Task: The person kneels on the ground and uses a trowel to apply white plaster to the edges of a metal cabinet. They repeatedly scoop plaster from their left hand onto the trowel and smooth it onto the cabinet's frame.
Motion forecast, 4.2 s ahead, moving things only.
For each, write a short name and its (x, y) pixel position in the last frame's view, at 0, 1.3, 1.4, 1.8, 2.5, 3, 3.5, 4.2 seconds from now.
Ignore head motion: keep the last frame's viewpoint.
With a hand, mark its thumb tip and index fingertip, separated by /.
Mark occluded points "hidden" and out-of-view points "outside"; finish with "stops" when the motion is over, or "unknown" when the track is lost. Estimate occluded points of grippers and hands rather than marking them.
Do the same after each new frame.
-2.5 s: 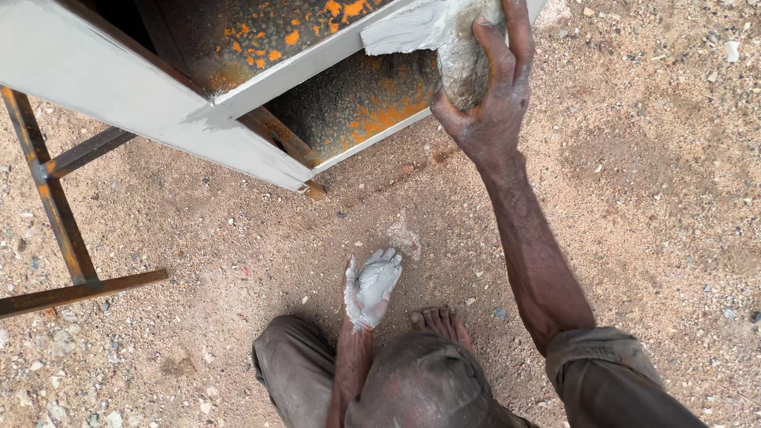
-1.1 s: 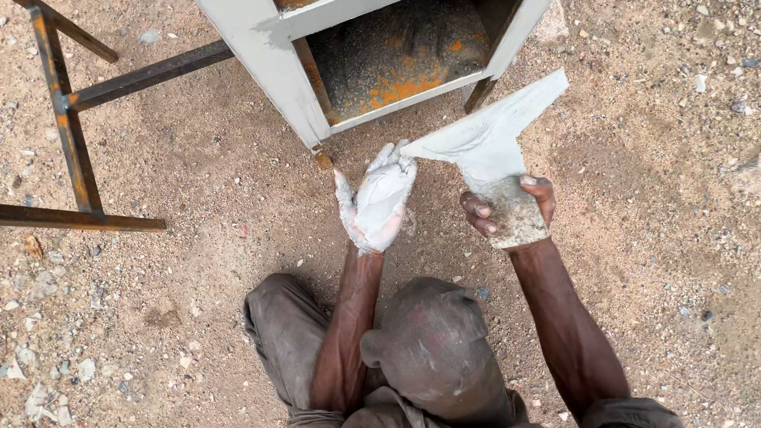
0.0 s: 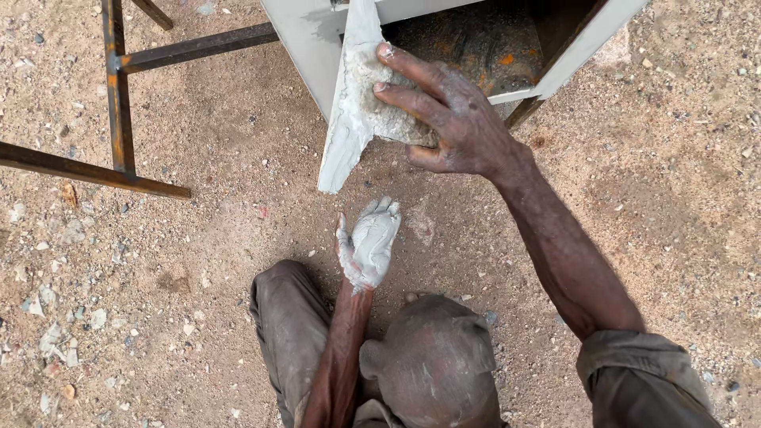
wide T-shaped plaster trowel: (366, 95) (490, 69) (487, 55) (474, 53) (464, 191) (409, 243) (415, 243) (385, 240)
lump of white plaster: (375, 241) (363, 245) (360, 253) (365, 260) (368, 225) (385, 228) (395, 232) (360, 228)
left hand: (337, 219)/(375, 201) (322, 217)/(366, 196) (322, 226)/(364, 208) (329, 233)/(369, 216) (342, 198)/(379, 179) (364, 214)/(395, 170) (318, 171)/(375, 163) (312, 225)/(351, 191)
right hand: (415, 141)/(394, 97) (476, 129)/(506, 79) (471, 108)/(501, 52) (464, 94)/(492, 41) (473, 214)/(460, 182) (445, 234)/(403, 244) (453, 249)/(408, 247) (412, 284)/(392, 237)

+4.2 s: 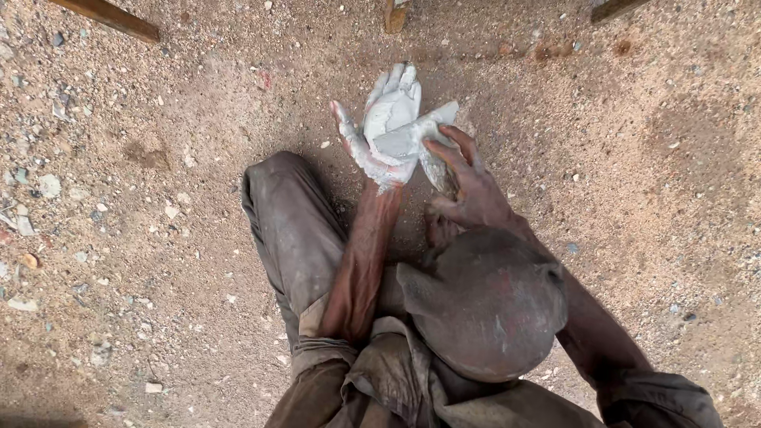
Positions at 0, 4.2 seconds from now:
lump of white plaster: (390, 122) (344, 183)
left hand: (333, 108)/(385, 70) (320, 146)/(357, 144)
right hand: (442, 198)/(432, 140) (425, 64)/(476, 29)

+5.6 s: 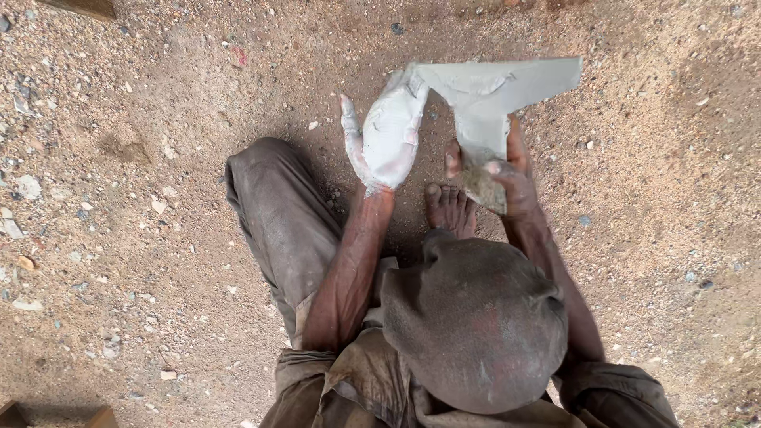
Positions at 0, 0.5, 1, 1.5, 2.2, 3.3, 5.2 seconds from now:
wide T-shaped plaster trowel: (484, 113) (519, 42) (474, 25) (521, 105) (471, 144) (493, 9) hidden
lump of white plaster: (390, 131) (363, 111) (364, 139) (390, 128) (405, 75) (364, 164) (382, 154)
left hand: (337, 95)/(396, 61) (304, 80)/(356, 43) (316, 114)/(358, 87) (323, 90)/(400, 43) (361, 24)/(416, 21) (336, 121)/(381, 115) (360, 112)/(398, 109)
right hand: (475, 169)/(464, 110) (533, 107)/(539, 39) (523, 67)/(503, 2) (566, 138)/(508, 103) (489, 165)/(466, 132) (477, 13)/outside unknown

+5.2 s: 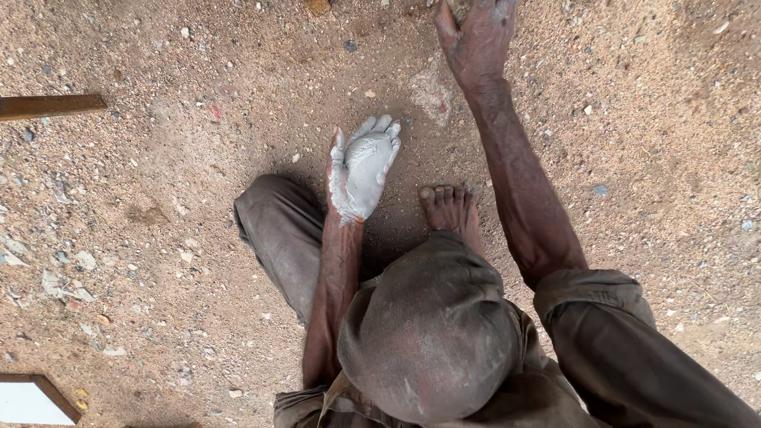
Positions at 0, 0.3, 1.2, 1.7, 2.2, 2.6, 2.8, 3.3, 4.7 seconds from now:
wide T-shaped plaster trowel: hidden (501, 27) (473, 19) (454, 15) (437, 10) (487, 33) (495, 0) (459, 6) (580, 22)
lump of white plaster: (366, 166) (363, 127) (341, 155) (341, 182) (346, 181) (358, 168) (364, 160) (370, 165) (378, 127)
left hand: (334, 132)/(372, 118) (322, 106)/(348, 70) (283, 127)/(333, 89) (294, 159)/(334, 133) (299, 158)/(339, 135) (311, 136)/(355, 108) (317, 136)/(357, 108) (323, 147)/(357, 119) (343, 84)/(385, 77)

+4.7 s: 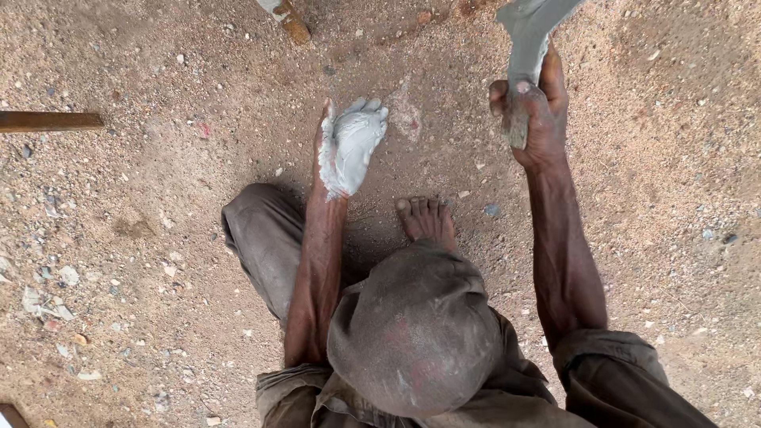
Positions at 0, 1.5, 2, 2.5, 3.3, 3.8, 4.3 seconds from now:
wide T-shaped plaster trowel: (529, 48) hidden (482, 20) hidden hidden (477, 23) (463, 11)
lump of white plaster: (357, 143) (351, 191) (361, 188) (361, 188) (361, 188) (363, 185) (365, 172)
left hand: (323, 103)/(362, 98) (322, 156)/(357, 149) (335, 153)/(369, 147) (335, 153)/(368, 148) (335, 151)/(368, 146) (336, 149)/(371, 143) (336, 135)/(370, 127)

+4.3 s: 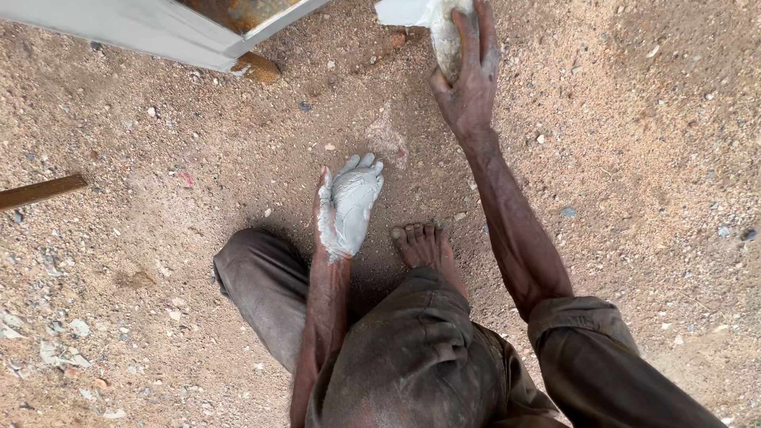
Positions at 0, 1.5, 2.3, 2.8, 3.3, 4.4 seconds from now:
wide T-shaped plaster trowel: (440, 21) (326, 81) (488, 149) (535, 206) (474, 165) (505, 46)
lump of white plaster: (354, 202) (324, 213) (375, 173) (354, 198) (435, 139) (482, 33)
left hand: (319, 170)/(355, 155) (272, 206)/(308, 170) (308, 153)/(372, 107) (295, 162)/(372, 133) (408, 87)/(463, 74) (371, 10)/outside
right hand: (443, 61)/(465, 6) (382, 96)/(349, 70) (514, 178)/(478, 174) (555, 235)/(529, 185) (513, 179)/(466, 150) (511, 128)/(520, 23)

